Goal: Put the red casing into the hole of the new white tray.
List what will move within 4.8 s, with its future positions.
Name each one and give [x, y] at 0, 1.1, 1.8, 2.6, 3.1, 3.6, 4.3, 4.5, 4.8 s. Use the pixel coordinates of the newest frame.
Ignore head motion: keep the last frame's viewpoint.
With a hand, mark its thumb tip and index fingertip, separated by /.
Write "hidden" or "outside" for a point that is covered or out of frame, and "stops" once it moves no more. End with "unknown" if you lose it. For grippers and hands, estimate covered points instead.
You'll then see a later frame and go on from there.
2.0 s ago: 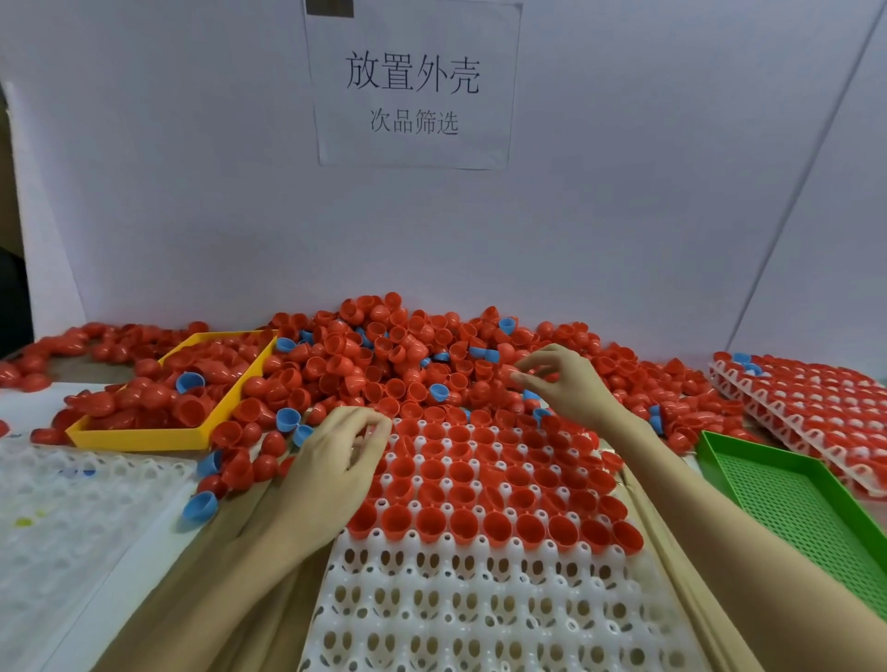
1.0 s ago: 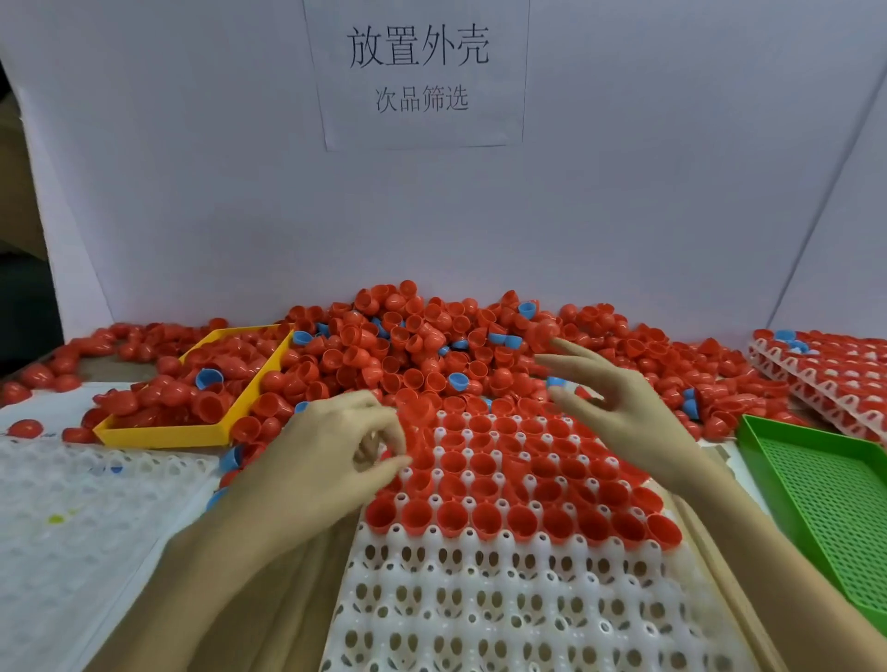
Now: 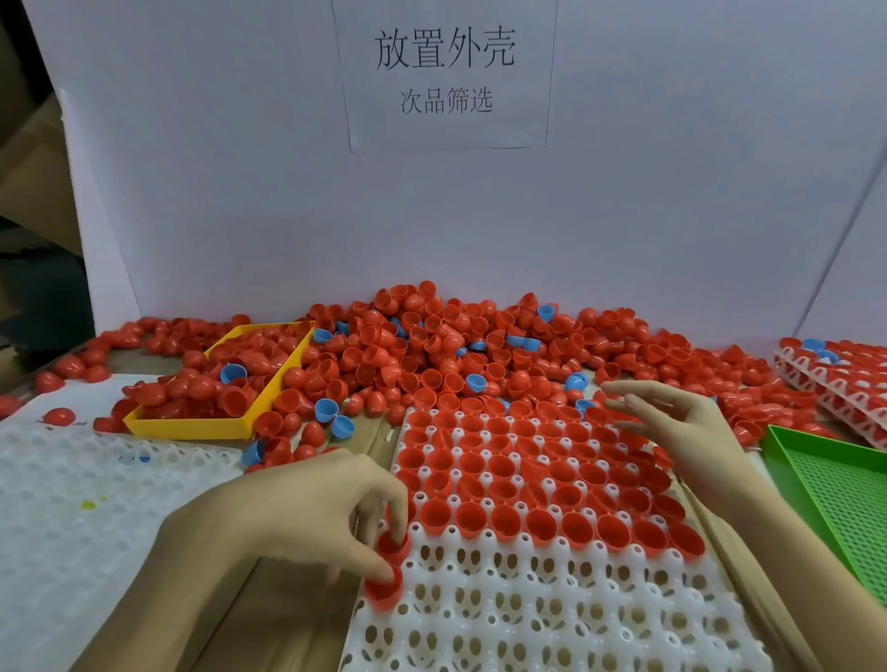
red two-cup casing: hidden [519, 383] [546, 379] [517, 469] [473, 521] [427, 575] stops
left hand: [402, 580]/[406, 552] [402, 426]/[389, 442] [399, 416]/[392, 434] [512, 474]/[527, 446] unknown
right hand: [628, 395]/[608, 389] [534, 377]/[513, 369] [556, 367]/[538, 352] [531, 450]/[506, 430] [588, 405]/[558, 402] [606, 403]/[580, 403] [555, 394]/[527, 388] [542, 387]/[535, 379] [531, 372]/[532, 361]

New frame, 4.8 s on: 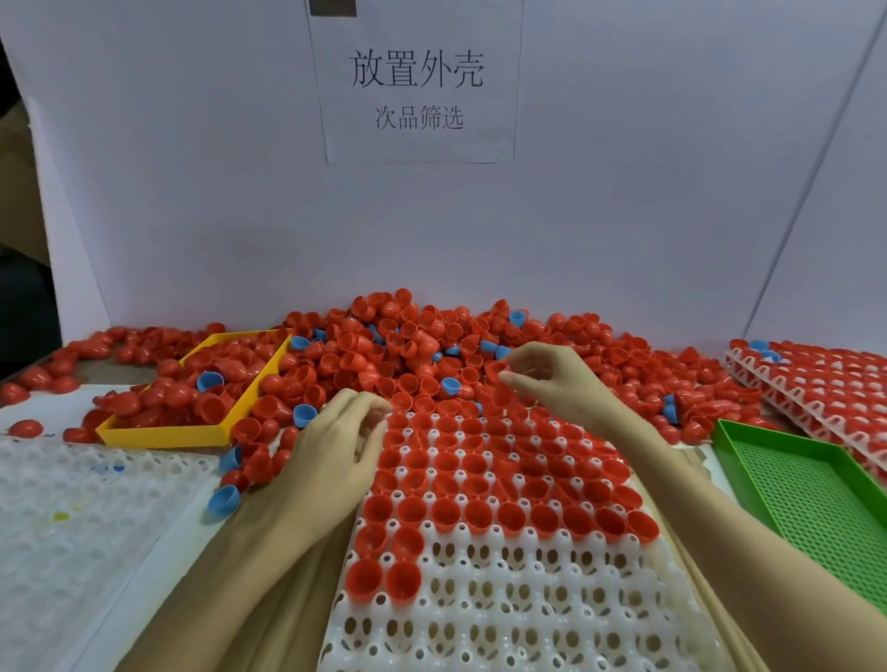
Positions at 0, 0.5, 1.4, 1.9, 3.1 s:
red two-cup casing: [502, 384] [478, 467] [496, 448] [479, 464] [443, 566]
left hand: [383, 421]/[393, 410] [469, 451]/[470, 437] [351, 388]/[356, 360] [495, 494]/[486, 458] [425, 457]/[414, 472]
right hand: [501, 374]/[502, 364] [479, 439]/[467, 418] [502, 435]/[491, 410] [498, 442]/[484, 431] [536, 392]/[522, 389]

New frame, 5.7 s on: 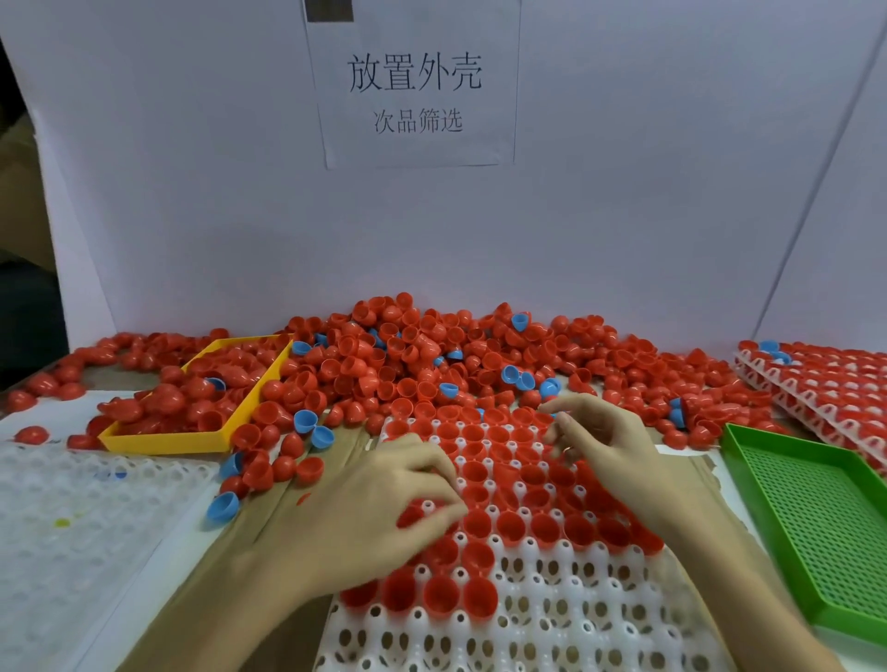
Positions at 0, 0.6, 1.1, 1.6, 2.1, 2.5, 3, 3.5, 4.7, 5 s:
red two-cup casing: hidden hidden [590, 403] [549, 412] [497, 471] [503, 501] [506, 494] [524, 581] stops
red two-cup casing: hidden hidden hidden hidden hidden hidden hidden hidden [623, 413] [570, 413]
left hand: [464, 505]/[462, 506] [377, 432]/[375, 426] [386, 431]/[388, 423] [444, 464]/[454, 444] [500, 471]/[490, 429] [505, 493]/[508, 472] [511, 517]/[498, 455] [534, 576]/[540, 570] [379, 434]/[377, 432] [436, 452]/[447, 441]
right hand: [561, 418]/[541, 414] [617, 385]/[597, 380] [596, 407]/[588, 403] [567, 416]/[561, 392] [508, 474]/[496, 422] [514, 472]/[494, 432] [527, 483]/[505, 462] [601, 411]/[578, 406] [619, 401]/[612, 398] [585, 397]/[570, 387]

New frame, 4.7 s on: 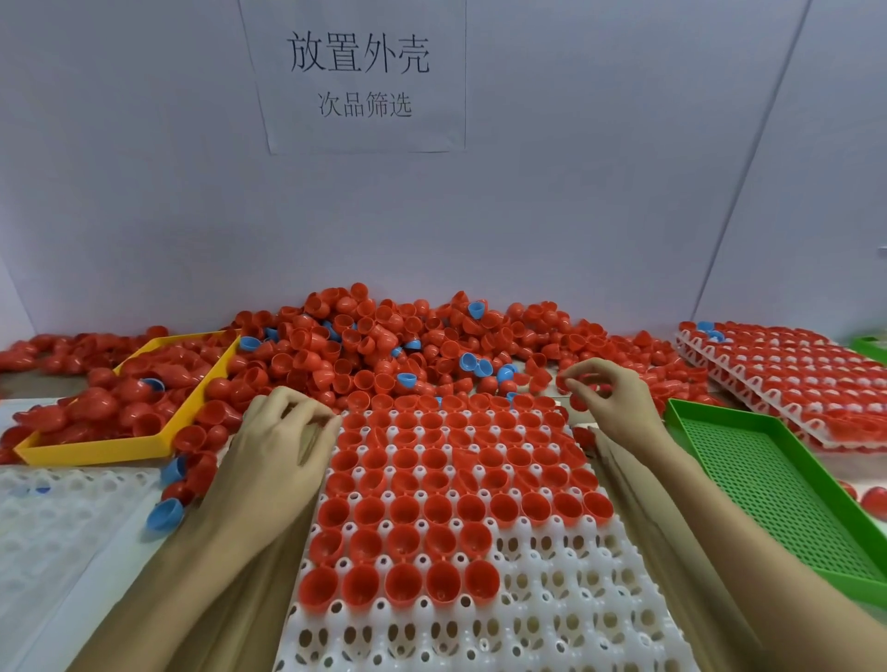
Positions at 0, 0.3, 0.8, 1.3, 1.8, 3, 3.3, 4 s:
red two-cup casing: [575, 394] [523, 395] [462, 488] [461, 453] [482, 414] [470, 483] [489, 498] [520, 564]
red plastic casing: hidden [515, 385] [453, 452] [430, 456] [183, 344] hidden hidden hidden
left hand: [333, 427]/[331, 425] [391, 441]/[402, 430] [458, 466]/[455, 436] [471, 471]/[464, 432] [210, 355]/[173, 323] [480, 490]/[499, 466] [492, 511]/[500, 484] [533, 580]/[521, 579]
right hand: [571, 382]/[564, 379] [537, 379]/[523, 370] [477, 443]/[467, 447] [465, 457]/[454, 448] [502, 419]/[487, 399] [487, 446]/[474, 434] [499, 434]/[485, 443] [535, 408]/[515, 415]

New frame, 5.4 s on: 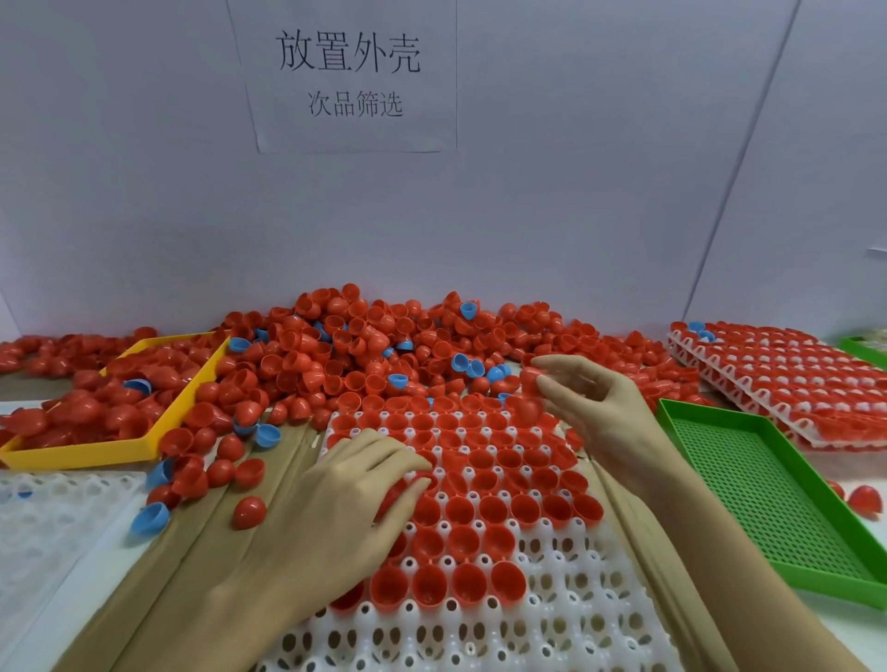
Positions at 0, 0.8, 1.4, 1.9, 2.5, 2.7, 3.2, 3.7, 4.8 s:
red two-cup casing: [528, 395] [493, 516] [541, 561] stops
red two-cup casing: hidden hidden hidden hidden [542, 396] [563, 385] [495, 417] [475, 488] [588, 557]
left hand: [425, 480]/[434, 471] [507, 528]/[500, 503] [556, 619]/[537, 609] [455, 515]/[452, 493] [385, 472]/[384, 462] [391, 473]/[391, 462] [446, 472]/[464, 423] [479, 470]/[467, 475] [604, 531]/[611, 526]
right hand: [540, 381]/[531, 361] [518, 421]/[495, 405] [540, 413]/[520, 404] [567, 391]/[543, 384] [547, 399]/[540, 393] [556, 385]/[549, 377] [512, 433]/[509, 407] [479, 498]/[473, 460] [585, 388]/[561, 403]

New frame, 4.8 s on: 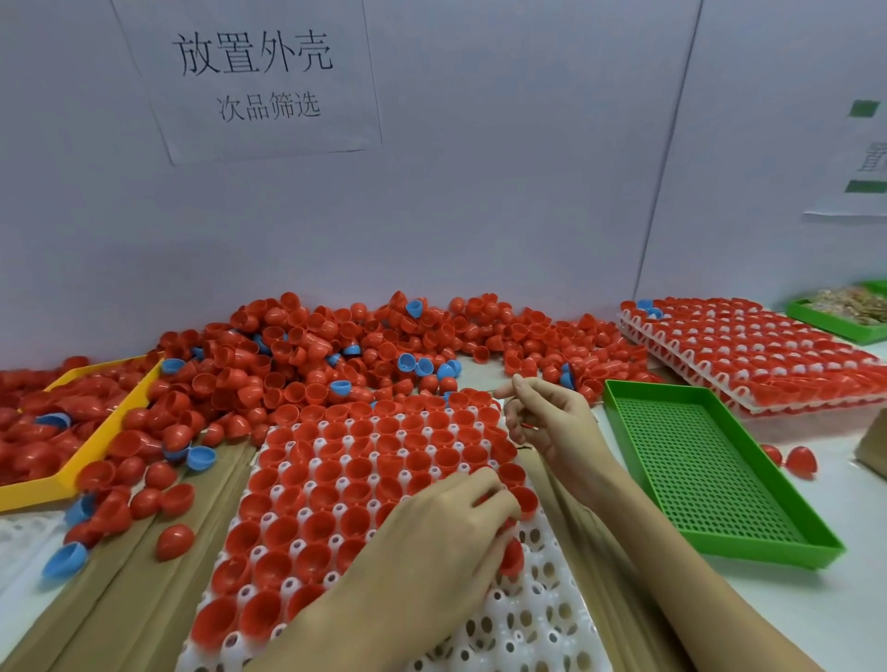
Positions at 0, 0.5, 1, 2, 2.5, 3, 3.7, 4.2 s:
red two-cup casing: [510, 551] [516, 571] [501, 556] stops
red two-cup casing: hidden hidden hidden [507, 376] [420, 391] [359, 467] [505, 495] [536, 550]
left hand: [521, 524]/[531, 518] [522, 609]/[511, 594] [470, 521]/[494, 495] [270, 453]/[293, 473] [331, 475]/[346, 440] [375, 500]/[352, 468] [311, 469]/[319, 440] [273, 467]/[265, 456]
right hand: [514, 379]/[493, 396] [515, 383]/[493, 401] [523, 385]/[501, 399] [515, 388]/[510, 375] [447, 403]/[436, 387] [391, 444]/[391, 432] [500, 492]/[497, 479] [535, 552]/[526, 541]

